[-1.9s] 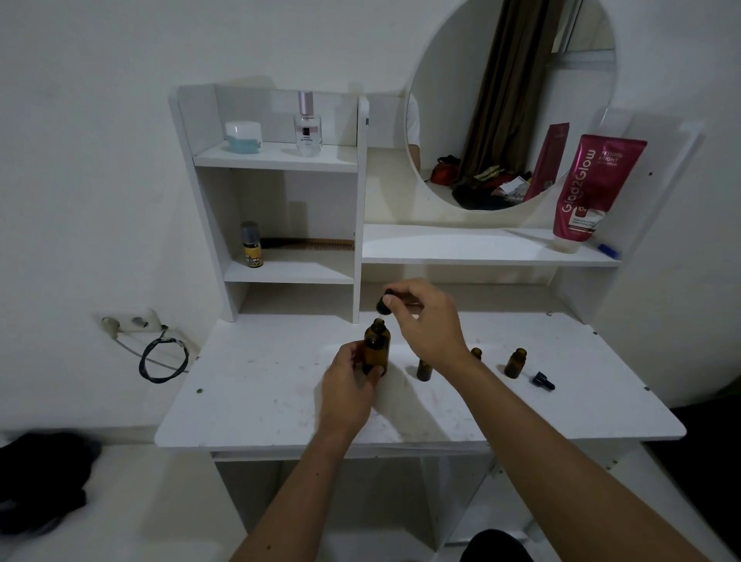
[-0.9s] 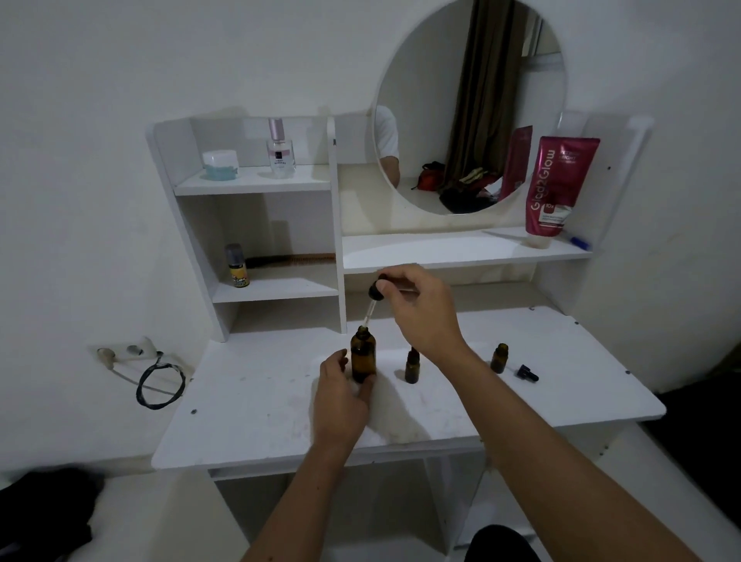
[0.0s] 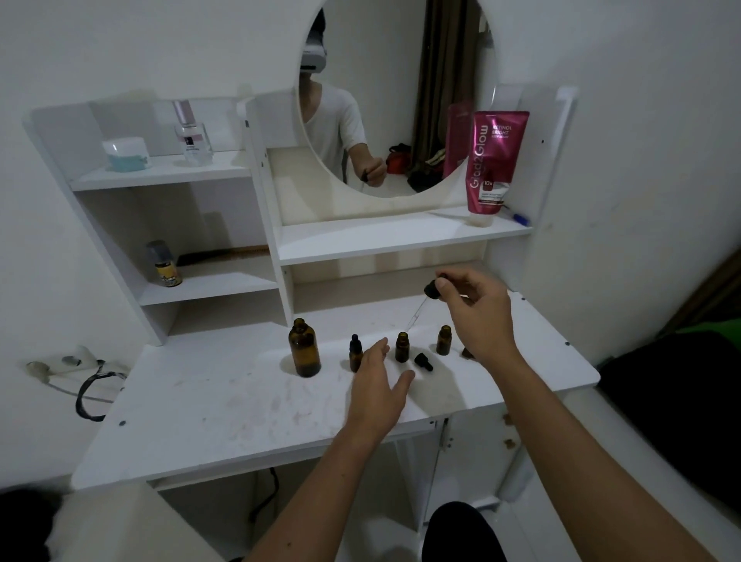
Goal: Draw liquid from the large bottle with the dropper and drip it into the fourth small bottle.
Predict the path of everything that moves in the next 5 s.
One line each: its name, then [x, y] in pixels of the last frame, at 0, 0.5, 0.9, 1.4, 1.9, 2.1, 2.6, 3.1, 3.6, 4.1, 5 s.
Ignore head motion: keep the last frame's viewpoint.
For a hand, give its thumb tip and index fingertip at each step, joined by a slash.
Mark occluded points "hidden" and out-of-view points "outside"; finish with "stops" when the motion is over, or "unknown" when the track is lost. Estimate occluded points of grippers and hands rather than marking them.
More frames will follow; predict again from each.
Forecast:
large glass dropper with black cap: [433, 290] [426, 295] [409, 317] [408, 319] [412, 300] [412, 288] [327, 285] [307, 282] [301, 323] stops
left hand: [410, 368]/[385, 337] [408, 349]/[404, 335] [406, 348]/[405, 338] [405, 348]/[405, 339] [408, 353]/[389, 329] [403, 371]/[385, 338] [307, 373]/[296, 366] [312, 361]/[293, 345] [310, 364]/[293, 346] [307, 368]/[285, 350] [394, 379]/[383, 355]
right hand: [443, 281]/[439, 273] [436, 289]/[432, 282] [414, 311]/[410, 311] [414, 312]/[411, 314] [419, 294]/[415, 289] [421, 282]/[418, 275] [336, 275]/[334, 265] [315, 275]/[313, 266] [302, 315]/[299, 309] [317, 314]/[319, 300] [428, 371]/[435, 358]

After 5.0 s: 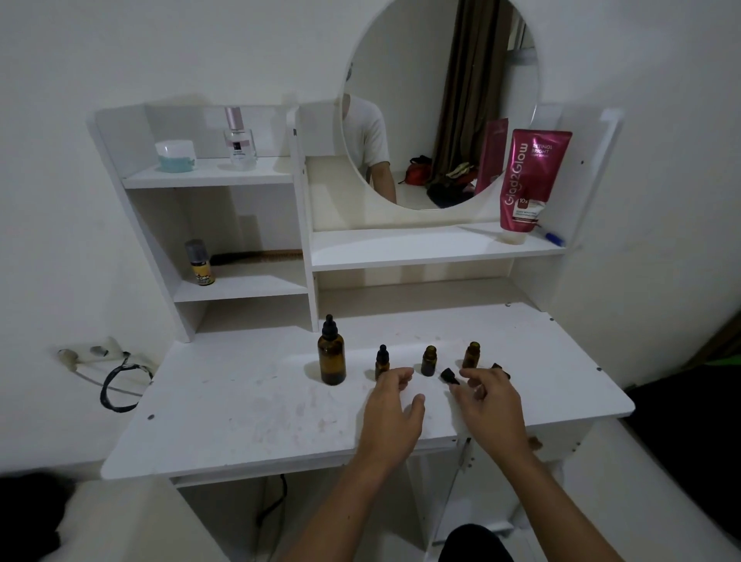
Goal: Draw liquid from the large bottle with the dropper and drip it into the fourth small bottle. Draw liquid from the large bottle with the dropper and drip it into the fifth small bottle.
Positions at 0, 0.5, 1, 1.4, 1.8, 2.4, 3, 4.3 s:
small black dropper cap: [449, 377] [468, 366] [450, 336] [429, 348] stops
left hand: [421, 393]/[410, 368] [435, 365]/[427, 348] [433, 363]/[430, 349] [429, 361]/[429, 350] [429, 361]/[430, 353] [428, 362]/[430, 354] [428, 362]/[430, 351] [428, 367]/[421, 347]
right hand: [454, 387]/[462, 374] [475, 377]/[476, 370] [461, 338]/[459, 326] [436, 345]/[428, 334] [431, 344]/[424, 329] [427, 342]/[430, 333] [437, 344]/[429, 330] [430, 350]/[429, 331]

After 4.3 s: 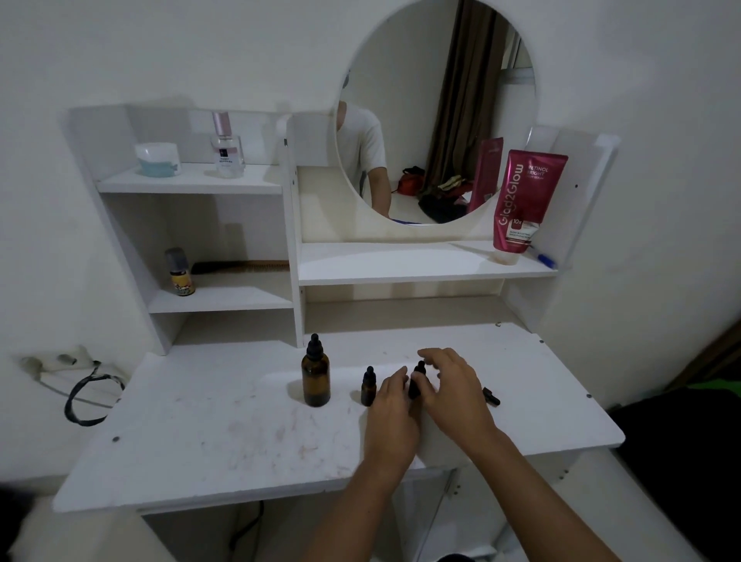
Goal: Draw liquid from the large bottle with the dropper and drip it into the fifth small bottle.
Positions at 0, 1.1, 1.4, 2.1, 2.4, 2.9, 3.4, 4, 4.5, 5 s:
large glass dropper with black cap: [315, 346] [315, 346] [314, 340] [315, 346] [315, 336] [380, 301] [502, 335] [480, 347] [472, 352] [477, 346]
left hand: [415, 391]/[409, 369] [320, 391]/[309, 372] [317, 391]/[310, 373] [320, 394]/[307, 374] [320, 395]/[307, 373] [351, 411]/[325, 392] [467, 407]/[447, 373] [463, 381]/[464, 368] stops
right hand: [418, 373]/[418, 352] [309, 351]/[313, 341] [308, 336]/[311, 334] [315, 336]/[318, 339] [316, 328]/[315, 325] [387, 293]/[386, 283] [512, 328]/[510, 319] [486, 342]/[484, 337] [478, 347]/[474, 340] [484, 341]/[479, 335]

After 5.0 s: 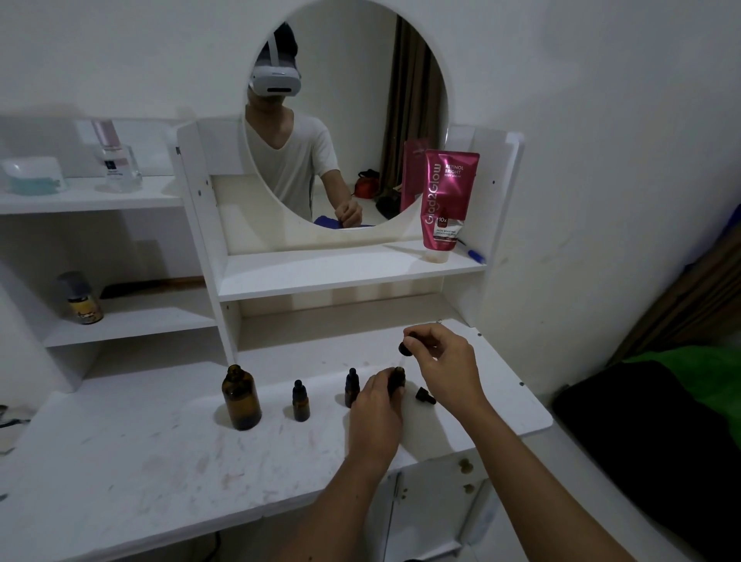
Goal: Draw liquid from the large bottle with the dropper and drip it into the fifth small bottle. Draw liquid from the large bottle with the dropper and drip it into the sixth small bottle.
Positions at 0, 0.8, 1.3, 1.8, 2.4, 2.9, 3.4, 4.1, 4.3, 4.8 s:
large glass dropper with black cap: [405, 348] [347, 333] [252, 324] [230, 355] [233, 370] [229, 342] [302, 334] [434, 339] [423, 335] [412, 344]
left hand: [396, 382]/[398, 370] [331, 432]/[331, 414] [257, 420]/[225, 393] [250, 413]/[232, 393] [250, 413]/[232, 393] [250, 421]/[216, 393] [295, 434]/[270, 417] [409, 408]/[386, 376] [405, 397]/[389, 369] [397, 383]/[394, 371]
right hand: [412, 342]/[407, 337] [354, 324]/[353, 314] [261, 314]/[261, 303] [232, 345]/[228, 338] [234, 362]/[234, 361] [232, 333]/[230, 322] [309, 326]/[308, 312] [442, 331]/[441, 321] [431, 329]/[429, 320] [417, 336]/[415, 330]

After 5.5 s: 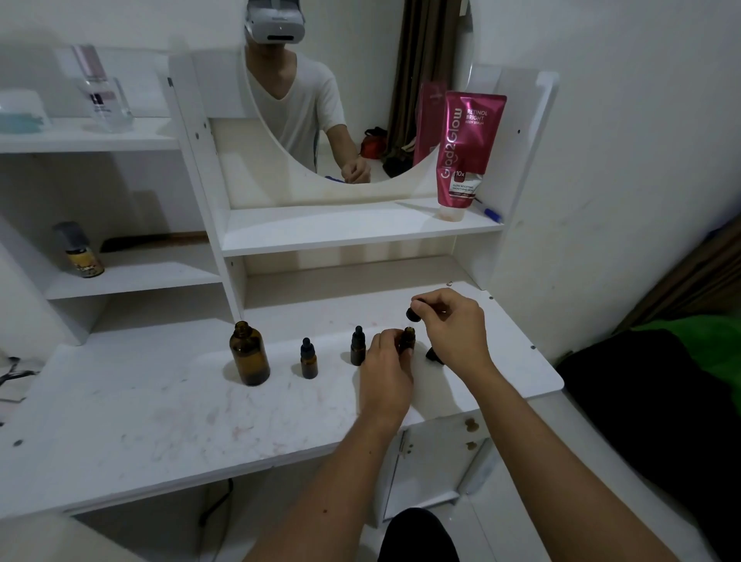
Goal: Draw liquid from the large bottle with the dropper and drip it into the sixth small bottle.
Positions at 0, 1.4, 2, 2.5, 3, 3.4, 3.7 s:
large glass dropper with black cap: [415, 313] [271, 284] [242, 292] [236, 329] [238, 325] [242, 277] [295, 278]
left hand: [404, 344]/[404, 333] [251, 378]/[232, 372] [264, 362]/[242, 343] [264, 364]/[241, 346] [264, 363]/[240, 345] [262, 366]/[226, 342] [265, 381]/[221, 364]
right hand: [421, 306]/[416, 306] [280, 272]/[276, 261] [248, 280]/[245, 271] [237, 315]/[233, 317] [238, 312]/[236, 307] [247, 263]/[245, 254] [303, 265]/[301, 253]

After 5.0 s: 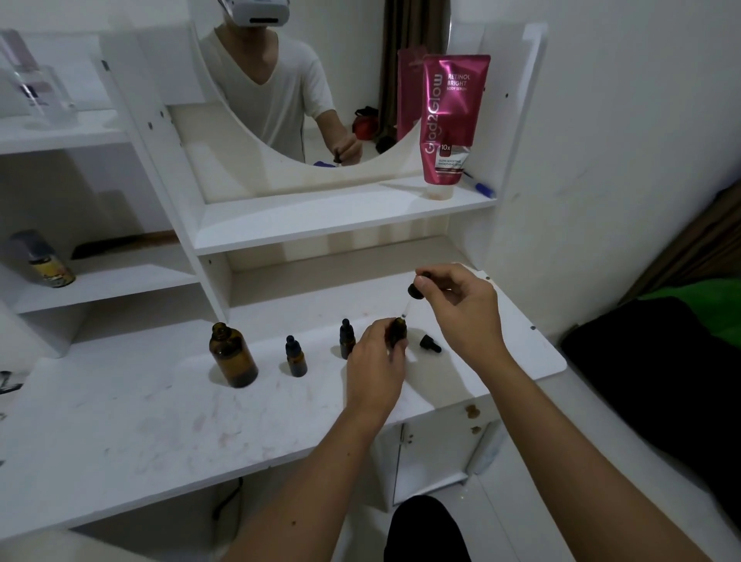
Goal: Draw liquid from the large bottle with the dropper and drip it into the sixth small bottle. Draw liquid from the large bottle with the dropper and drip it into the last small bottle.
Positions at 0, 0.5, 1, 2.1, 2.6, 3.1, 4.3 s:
large glass dropper with black cap: [416, 291] [409, 304] [409, 306] [259, 288] [226, 291] [231, 323] [224, 324]
left hand: [401, 338]/[398, 322] [405, 336]/[402, 322] [402, 336]/[402, 321] [243, 381]/[206, 367] [252, 366]/[228, 347] [249, 367]/[229, 349] [389, 383]/[367, 350]
right hand: [421, 282]/[419, 276] [414, 296]/[408, 293] [414, 297]/[407, 292] [256, 279]/[252, 267] [219, 283]/[215, 275] [215, 319]/[214, 310] [435, 352]/[441, 340]

